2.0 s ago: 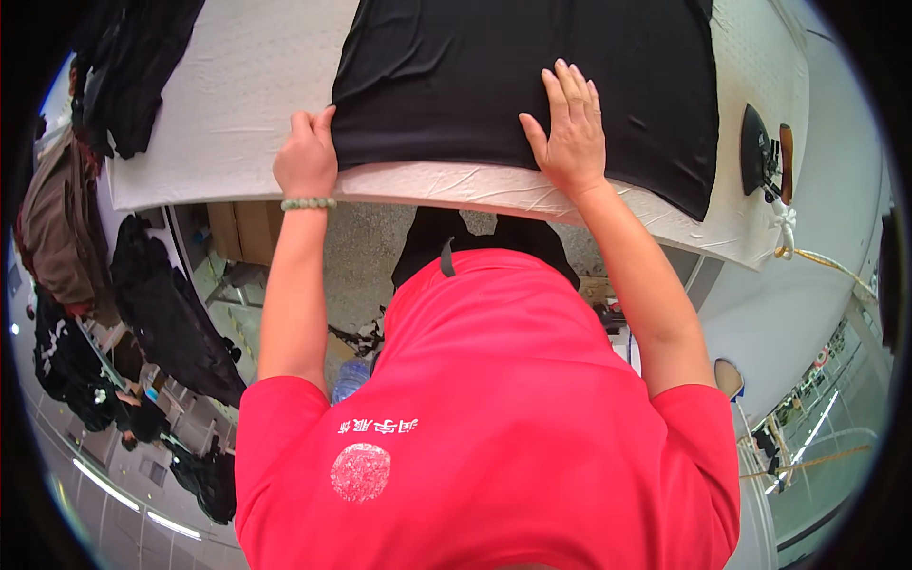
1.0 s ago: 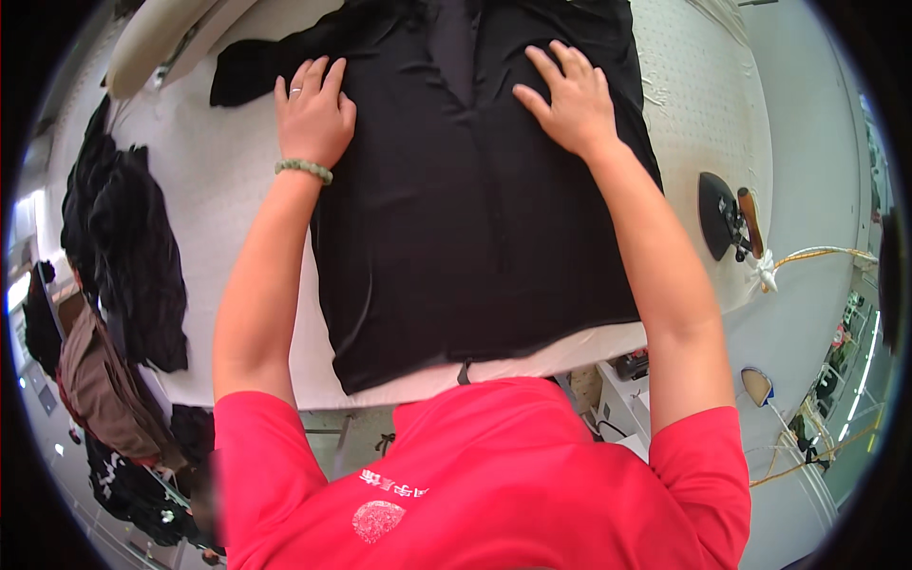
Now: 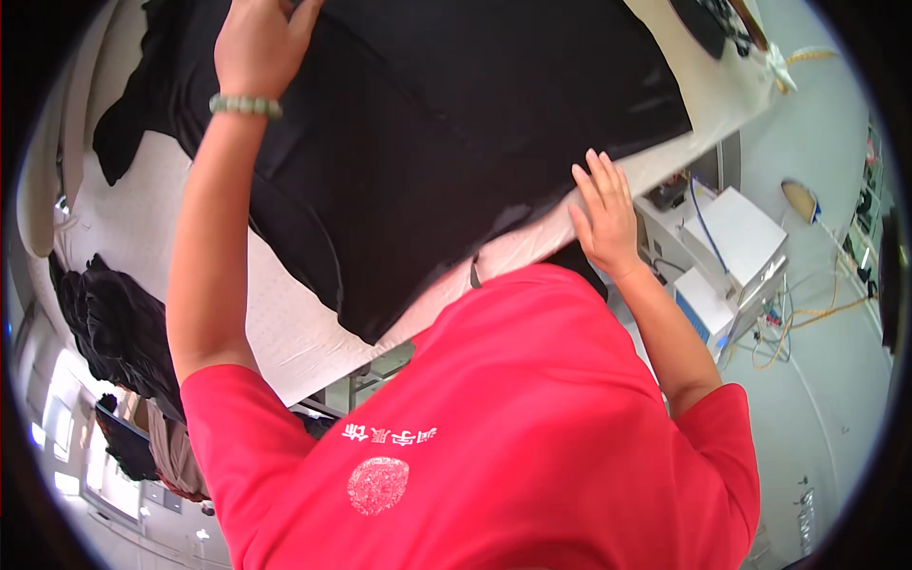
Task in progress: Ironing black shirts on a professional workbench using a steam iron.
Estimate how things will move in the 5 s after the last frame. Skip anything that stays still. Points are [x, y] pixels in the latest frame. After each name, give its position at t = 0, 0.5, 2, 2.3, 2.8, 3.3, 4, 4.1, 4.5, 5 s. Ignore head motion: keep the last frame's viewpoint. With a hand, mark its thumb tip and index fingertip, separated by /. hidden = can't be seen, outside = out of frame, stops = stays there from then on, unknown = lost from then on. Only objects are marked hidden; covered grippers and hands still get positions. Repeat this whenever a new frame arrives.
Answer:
black V-neck shirt: [413, 121] [424, 135] [459, 113] [473, 141] [441, 150] [433, 120] [425, 110] [412, 94] [374, 66] [364, 63]
left hand: outside [511, 242]/[510, 225] [512, 226]/[516, 232] [478, 242]/[456, 234] [315, 319]/[316, 326] [342, 308]/[326, 307] [356, 99]/[329, 64] [324, 65]/[297, 31] outside outside
right hand: [569, 204]/[569, 168] [636, 151]/[649, 128] [667, 102]/[668, 103] [541, 143]/[545, 110] [477, 184]/[466, 152] [485, 192]/[474, 155] [442, 94]/[413, 53] [417, 7]/outside outside outside

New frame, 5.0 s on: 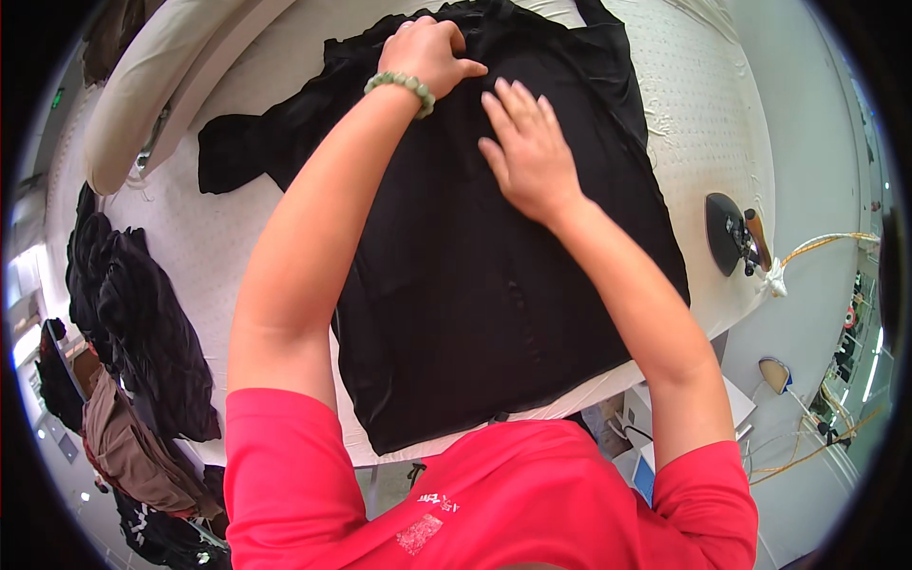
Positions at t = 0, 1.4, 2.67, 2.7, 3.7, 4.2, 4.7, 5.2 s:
black V-neck shirt: [484, 235] [491, 239] [489, 261] stops
steam iron with wooden handle: [735, 235] [735, 235] [487, 174] [487, 166] [558, 275] [510, 217] [558, 341] [534, 294]
left hand: [463, 64]/[452, 45] [424, 63]/[462, 61] [429, 65]/[459, 62] [429, 65]/[459, 62] [427, 79]/[452, 73] [396, 315]/[400, 275] [439, 288]/[454, 246] [411, 280]/[415, 249]
right hand: [482, 147]/[490, 99] [488, 346]/[496, 290] [502, 183]/[521, 140] [497, 178]/[517, 135] [577, 300]/[578, 257] [520, 228]/[542, 206] [573, 367]/[580, 332] [554, 316]/[558, 288]

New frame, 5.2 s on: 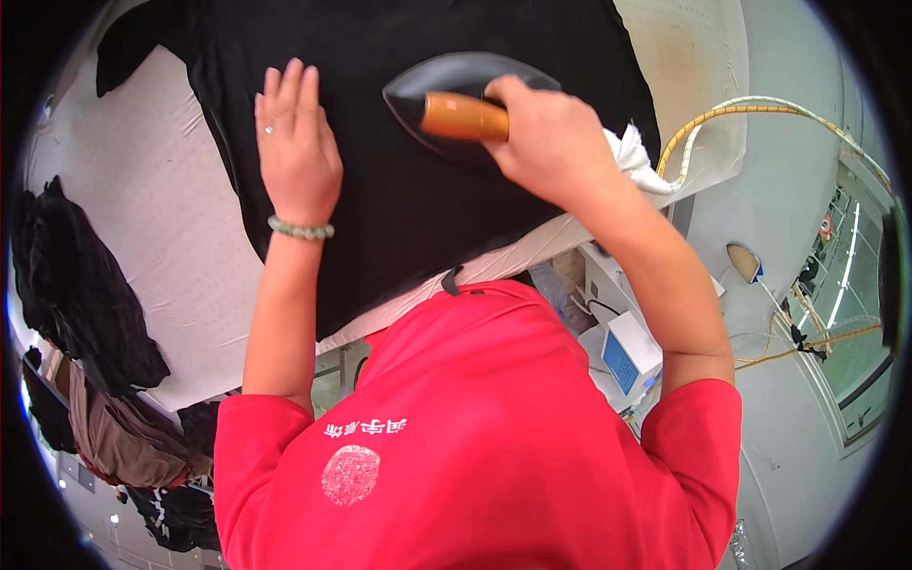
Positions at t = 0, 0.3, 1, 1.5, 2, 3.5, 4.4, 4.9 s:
black V-neck shirt: [413, 121] [413, 121] [413, 121] [413, 121] [413, 121] [413, 121] [459, 116] [461, 153]
steam iron with wooden handle: [467, 110] [512, 234] [540, 194] [477, 113] [656, 136] [703, 111] [620, 203] [576, 224]
left hand: [314, 110]/[314, 69] [381, 178]/[378, 142] [493, 220]/[425, 202] [511, 255]/[507, 226] [524, 199]/[500, 160] [464, 261]/[455, 250] [475, 219]/[482, 229] [410, 269]/[404, 272]
right hand: [494, 132]/[495, 96] [536, 255]/[528, 225] [558, 199]/[551, 161] [478, 89]/[503, 61] [663, 130]/[668, 112] [708, 95]/[720, 83] [623, 203]/[630, 179] [580, 227]/[589, 195]

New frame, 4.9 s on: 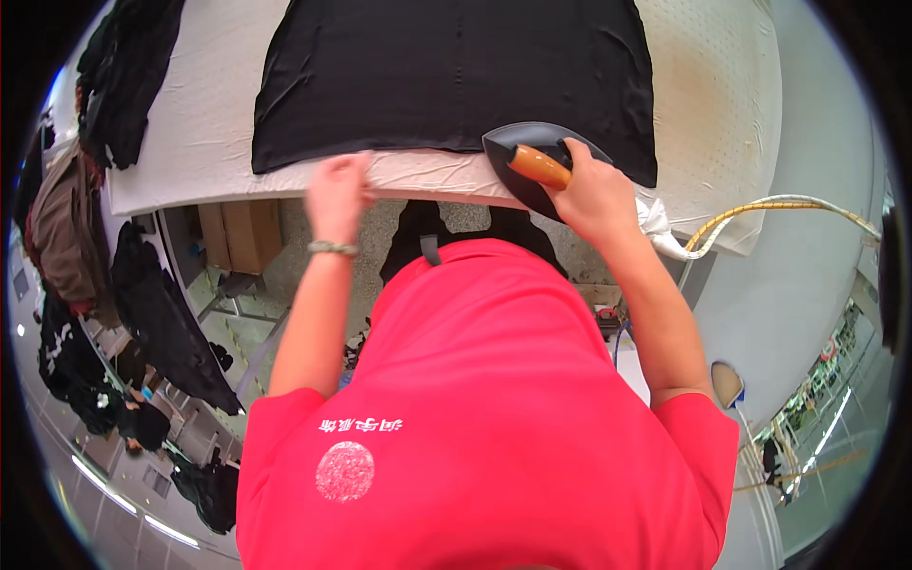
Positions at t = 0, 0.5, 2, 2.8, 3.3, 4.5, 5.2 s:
black V-neck shirt: [456, 57] [430, 64] [446, 78] [461, 44] stops
steam iron with wooden handle: [544, 168] [518, 177] [489, 170] [515, 74] [536, 25] [713, 134] [674, 32]
left hand: [366, 153]/[361, 164] [264, 161]/[261, 163] [271, 170]/[264, 180] [388, 55]/[391, 20] [426, 25]/outside outside outside
right hand: [550, 182]/[570, 153] [517, 187]/[555, 153] [497, 175]/[531, 150] [516, 71]/[545, 61] [552, 33]/[559, 17] [723, 127]/[728, 147] [680, 26]/[693, 37]

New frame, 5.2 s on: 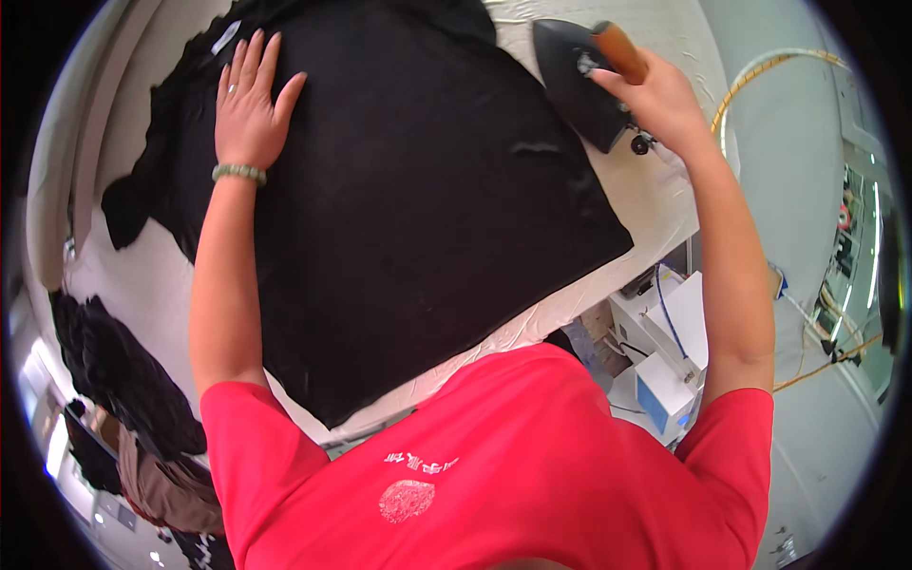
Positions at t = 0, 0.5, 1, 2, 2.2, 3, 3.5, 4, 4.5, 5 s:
black V-neck shirt: [399, 192] [387, 203] [377, 205] [368, 178] [367, 180] [359, 182] [378, 195] [381, 194] [379, 198] [370, 192]
steam iron with wooden handle: [591, 78] [642, 106] stops
left hand: [298, 78]/[278, 37] [471, 14]/[485, 14] [447, 17]/[463, 9] [580, 266]/[577, 262] [581, 255]/[576, 251] [554, 283]/[544, 280] [488, 21]/[487, 19] [473, 26]/[468, 18] [457, 17]/[453, 15] [463, 2]/outside
right hand: [598, 73]/[613, 62] [641, 215]/[648, 208] [616, 248]/[627, 239] [613, 236]/[619, 231] [611, 238]/[616, 231] [605, 247]/[611, 244] [609, 250]/[620, 244] [606, 247]/[617, 240] [610, 244]/[615, 242] [618, 251]/[619, 248]

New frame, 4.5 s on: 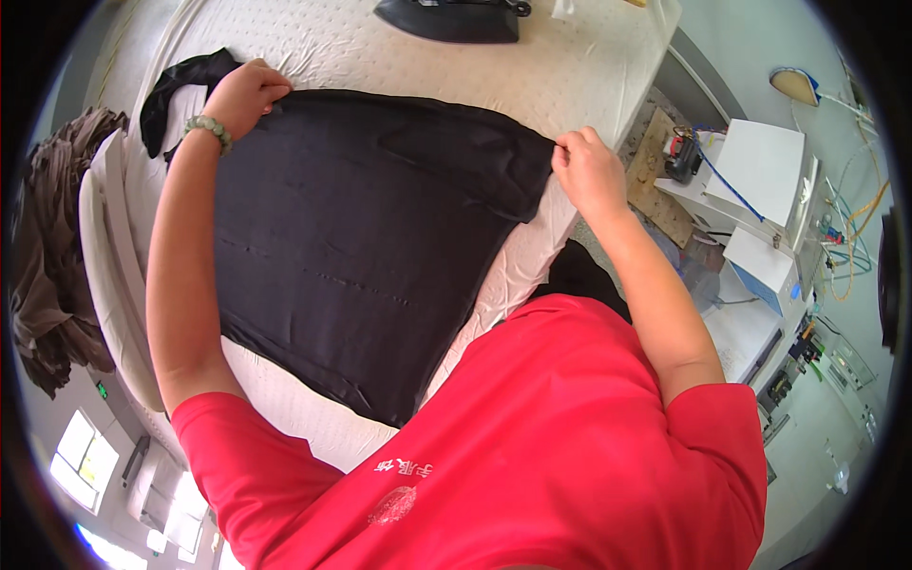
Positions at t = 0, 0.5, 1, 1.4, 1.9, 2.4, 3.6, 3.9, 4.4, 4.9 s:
black V-neck shirt: [349, 235] [347, 233] [359, 235] [361, 221] [333, 216] [352, 249] [352, 249] [359, 222] [369, 225] [373, 220]
steam iron with wooden handle: [453, 14] [453, 14] [453, 14] [453, 14] [453, 14] [453, 14] [552, 116] [509, 118] [507, 112] [388, 85]
left hand: [282, 90]/[284, 87] [268, 85]/[266, 82] [300, 79]/[292, 81] [305, 65]/[296, 70] [473, 130]/[429, 104] [548, 146]/[485, 124] [511, 141]/[466, 115] [302, 85]/[307, 69] [311, 68]/[303, 64] [311, 64]/[297, 60]
right hand: [561, 149]/[565, 144] [572, 150]/[574, 147] [557, 164]/[565, 163] [560, 158]/[568, 160] [554, 154]/[565, 160] [552, 125]/[556, 119] [560, 128]/[537, 83] [520, 132]/[520, 82] [531, 138]/[534, 82] [407, 95]/[428, 59]

